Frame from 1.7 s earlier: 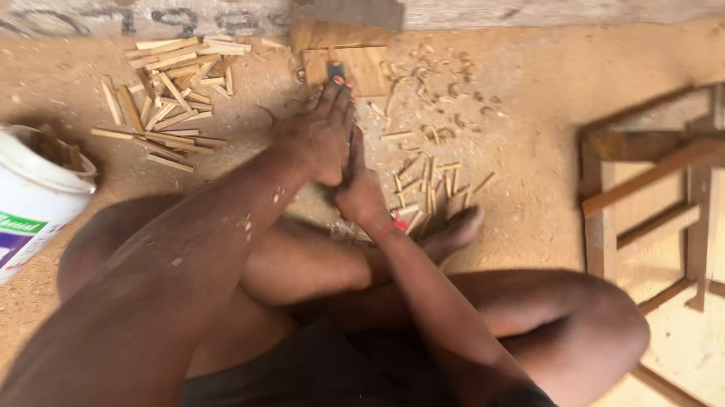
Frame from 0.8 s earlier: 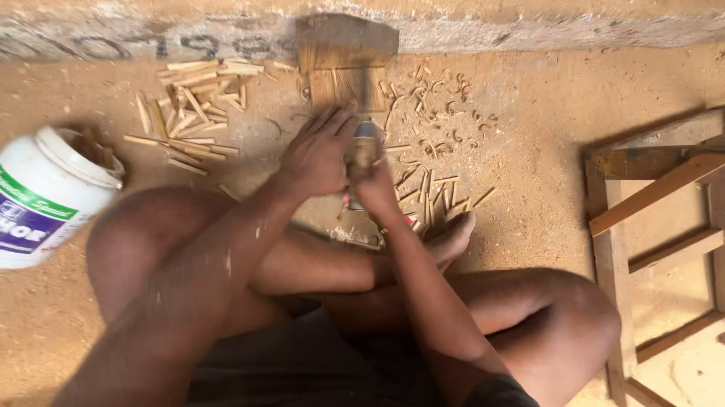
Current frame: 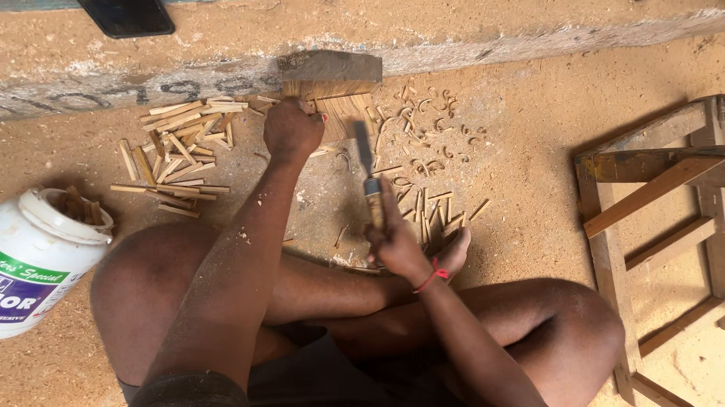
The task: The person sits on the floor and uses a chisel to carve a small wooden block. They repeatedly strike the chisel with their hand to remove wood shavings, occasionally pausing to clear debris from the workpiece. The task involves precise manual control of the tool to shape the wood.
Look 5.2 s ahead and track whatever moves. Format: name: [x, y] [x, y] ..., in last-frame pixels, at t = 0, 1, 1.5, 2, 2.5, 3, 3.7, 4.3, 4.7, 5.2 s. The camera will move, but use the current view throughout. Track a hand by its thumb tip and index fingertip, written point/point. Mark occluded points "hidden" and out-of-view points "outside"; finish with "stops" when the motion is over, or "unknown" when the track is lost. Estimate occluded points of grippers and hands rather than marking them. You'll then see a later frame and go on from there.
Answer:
wood-handled chisel: [372, 185] [339, 161] [410, 125] [500, 167] [494, 175] [460, 178] [445, 182] [424, 183] [363, 197] [350, 197]
small wooden peg: [316, 107] [319, 111] [320, 113] [398, 176] hidden hidden hidden hidden hidden hidden
small wooden peg: hidden hidden hidden hidden hidden hidden [289, 135] [312, 115] [324, 111] [328, 112]
left hand: [326, 115]/[306, 111] [328, 173]/[332, 116] [303, 129]/[317, 108] [380, 161]/[380, 157] [302, 143]/[297, 136] [204, 142]/[220, 134] [281, 123]/[280, 110] [316, 130]/[304, 125] [325, 118]/[311, 116] [325, 119]/[314, 114]
right hand: [367, 232]/[387, 177] [337, 193]/[353, 143] [385, 172]/[426, 121] [480, 213]/[514, 164] [471, 221]/[507, 167] [443, 225]/[470, 171] [430, 229]/[455, 177] [410, 232]/[434, 178] [357, 244]/[379, 193] [346, 237]/[364, 192]

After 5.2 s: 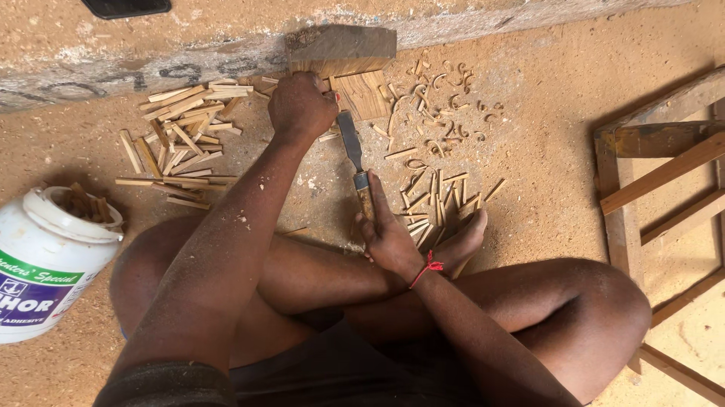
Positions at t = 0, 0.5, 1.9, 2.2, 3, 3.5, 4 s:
wood-handled chisel: [361, 180] [354, 162] [352, 144] [382, 134] [396, 136] [360, 179] [353, 180]
left hand: [333, 97]/[320, 91] [329, 187]/[347, 127] [340, 182]/[347, 113] [336, 135]/[328, 105] [335, 104]/[323, 102] [335, 90]/[323, 90] [334, 184]/[352, 139]
right hand: [359, 220]/[376, 174] [351, 202]/[373, 152] [342, 199]/[370, 138] [363, 172]/[397, 126] [385, 169]/[412, 131] [355, 217]/[373, 167] [350, 219]/[370, 171]

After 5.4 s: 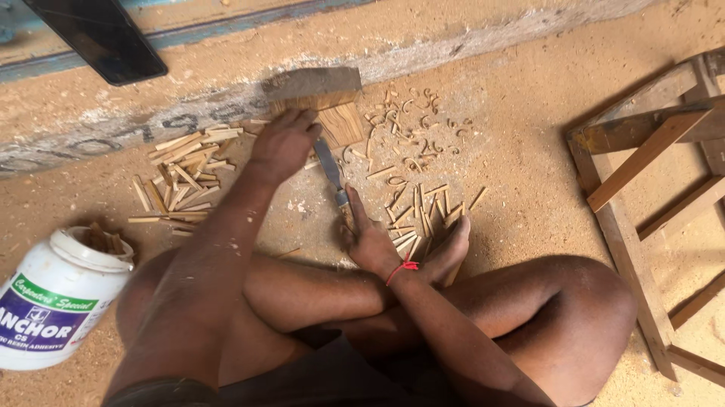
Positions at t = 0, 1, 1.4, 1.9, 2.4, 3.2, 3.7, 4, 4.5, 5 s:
wood-handled chisel: [341, 197] [340, 204] [339, 205] [326, 172] [343, 192] [334, 178] [337, 162] [370, 154] [377, 167] [333, 193]
left hand: [304, 134]/[317, 121] [319, 132]/[307, 131] [325, 201]/[334, 163] [311, 205]/[320, 136] [323, 210]/[338, 166] [317, 209]/[325, 146] [322, 184]/[330, 132] [295, 140]/[304, 120] [315, 137]/[301, 130] [316, 160]/[315, 154]
right hand: [344, 232]/[355, 184] [339, 238]/[351, 189] [341, 239]/[353, 192] [325, 205]/[342, 165] [345, 230]/[356, 181] [329, 208]/[345, 161] [326, 201]/[346, 148] [354, 188]/[381, 147] [363, 200]/[388, 158] [333, 223]/[342, 178]

